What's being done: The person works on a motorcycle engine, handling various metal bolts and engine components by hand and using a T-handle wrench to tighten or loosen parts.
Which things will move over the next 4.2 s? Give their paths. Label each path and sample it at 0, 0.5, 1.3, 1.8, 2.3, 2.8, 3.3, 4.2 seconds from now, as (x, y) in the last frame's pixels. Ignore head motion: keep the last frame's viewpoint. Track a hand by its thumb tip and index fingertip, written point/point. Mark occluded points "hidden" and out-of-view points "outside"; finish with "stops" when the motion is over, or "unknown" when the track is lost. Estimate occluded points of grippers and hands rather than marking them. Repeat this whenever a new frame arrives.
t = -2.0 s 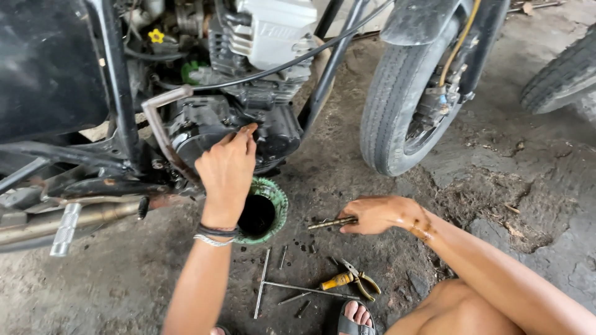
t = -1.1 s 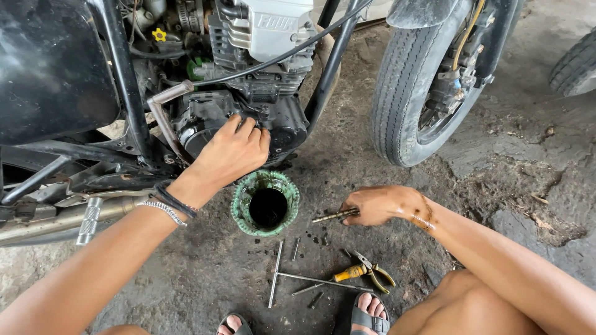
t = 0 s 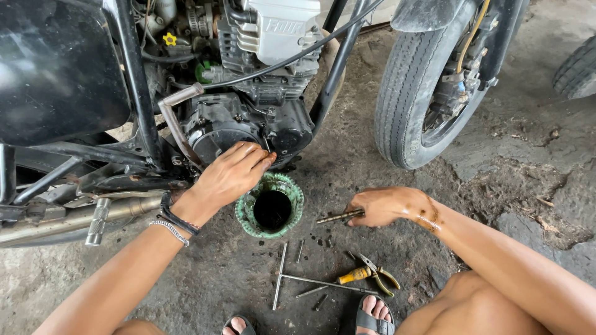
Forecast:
left hand: (268, 160)/(265, 160) (267, 158)/(267, 158) (272, 155)/(270, 153) (268, 151)/(265, 151) (269, 146)/(261, 150) (272, 147)/(262, 147) (271, 149)/(264, 149) (274, 154)/(265, 144)
right hand: (348, 222)/(364, 224) (348, 222)/(363, 223) (348, 222)/(363, 223) (348, 224)/(363, 225) (348, 222)/(360, 223) (349, 222)/(363, 222) (351, 222)/(367, 221) (356, 228)/(377, 226)

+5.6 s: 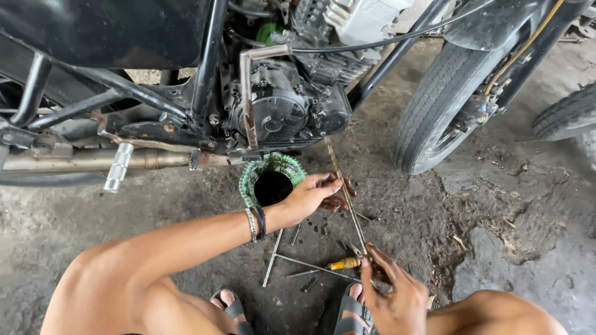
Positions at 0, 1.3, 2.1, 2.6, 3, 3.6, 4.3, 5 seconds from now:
long oily T-handle wrench: (350, 207) (336, 210) (339, 209) (334, 203) (335, 208) stops
left hand: (340, 186)/(349, 190) (335, 177)/(338, 186) (340, 179)/(342, 186) (344, 178)/(337, 185) (334, 189)/(335, 184) (336, 186)/(337, 182) (336, 192)/(344, 186) (338, 189)/(334, 183)
right hand: (363, 268)/(372, 245) (345, 266)/(334, 252) (420, 292)/(415, 260) (331, 242)/(347, 246) (339, 235)/(335, 224) (339, 235)/(343, 220) (343, 225)/(322, 219) (337, 238)/(338, 220)

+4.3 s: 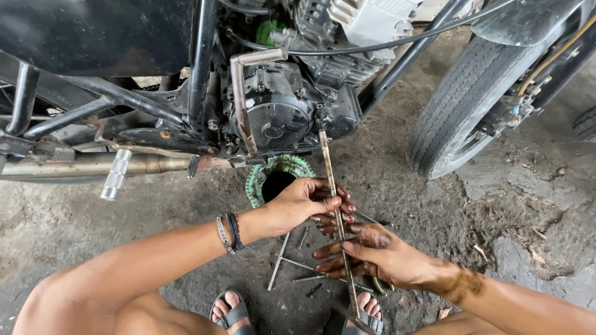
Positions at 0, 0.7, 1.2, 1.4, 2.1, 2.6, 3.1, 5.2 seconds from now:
long oily T-handle wrench: (340, 223) (339, 223) (339, 224) (338, 224) (340, 224) (344, 226) (362, 226) (347, 225)
left hand: (341, 205)/(350, 198) (343, 201)/(339, 195) (344, 199)/(343, 194) (338, 196)/(349, 188) (348, 198)/(340, 194) (344, 194)/(342, 188) (344, 188)/(351, 181) (344, 179)/(345, 183)
right hand: (345, 246)/(324, 235) (341, 257)/(345, 233) (343, 252)/(345, 230) (343, 244)/(343, 225) (343, 242)/(349, 217) (345, 237)/(341, 218) (358, 212)/(340, 216) (399, 332)/outside

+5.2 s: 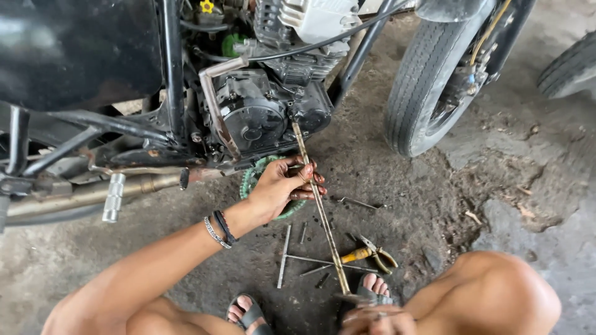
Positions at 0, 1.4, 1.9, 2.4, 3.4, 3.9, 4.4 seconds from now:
left hand: (313, 168)/(315, 172) (320, 184)/(323, 177) (321, 185)/(323, 178) (319, 182)/(319, 182) (319, 180)/(317, 177) (324, 182)/(322, 179) (322, 188)/(324, 184)
right hand: (383, 301)/(403, 328) (335, 224)/(322, 226) (325, 231)/(304, 233) (322, 233)/(305, 229) (322, 230)/(316, 230) (323, 245)/(332, 224) (333, 222)/(311, 222)

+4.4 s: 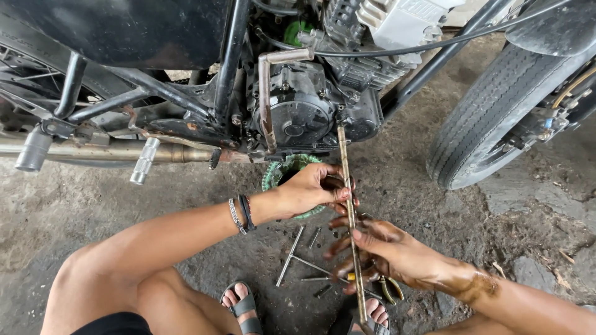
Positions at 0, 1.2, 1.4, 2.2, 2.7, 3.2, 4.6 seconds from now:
long oily T-handle wrench: (352, 223) (353, 225) (355, 225) (368, 221) (375, 216) (362, 218) (359, 225)
left hand: (351, 197)/(354, 193) (352, 194)/(354, 186) (348, 198)/(365, 190) (362, 197)/(368, 196) (360, 190)/(369, 191) (361, 182)/(367, 190) (360, 191)/(354, 201)
right hand: (357, 237)/(332, 229) (348, 247)/(353, 227) (354, 239)/(340, 232) (367, 299)/(369, 299) (424, 278)/(396, 282) (392, 273)/(389, 298) (369, 265)/(366, 242)

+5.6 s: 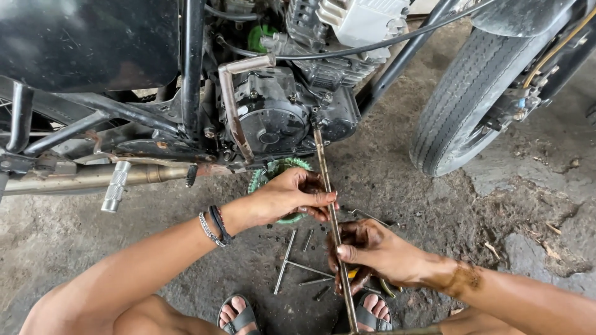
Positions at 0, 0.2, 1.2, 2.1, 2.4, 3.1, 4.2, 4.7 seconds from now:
long oily T-handle wrench: (336, 231) (339, 233) (338, 229) (357, 226) (341, 233) (338, 230) (344, 232) (341, 235)
left hand: (335, 201)/(336, 203) (333, 199)/(343, 192) (329, 197)/(335, 179) (331, 179)/(334, 175) (333, 184)/(338, 184) (332, 181)/(341, 179) (336, 176)/(338, 175) (334, 172)/(337, 170)
right hand: (341, 257)/(336, 242) (341, 253)/(330, 248) (341, 251)/(326, 233) (343, 220)/(325, 213) (347, 236)/(309, 226) (342, 250)/(329, 236) (343, 239)/(328, 243) (337, 249)/(330, 235)

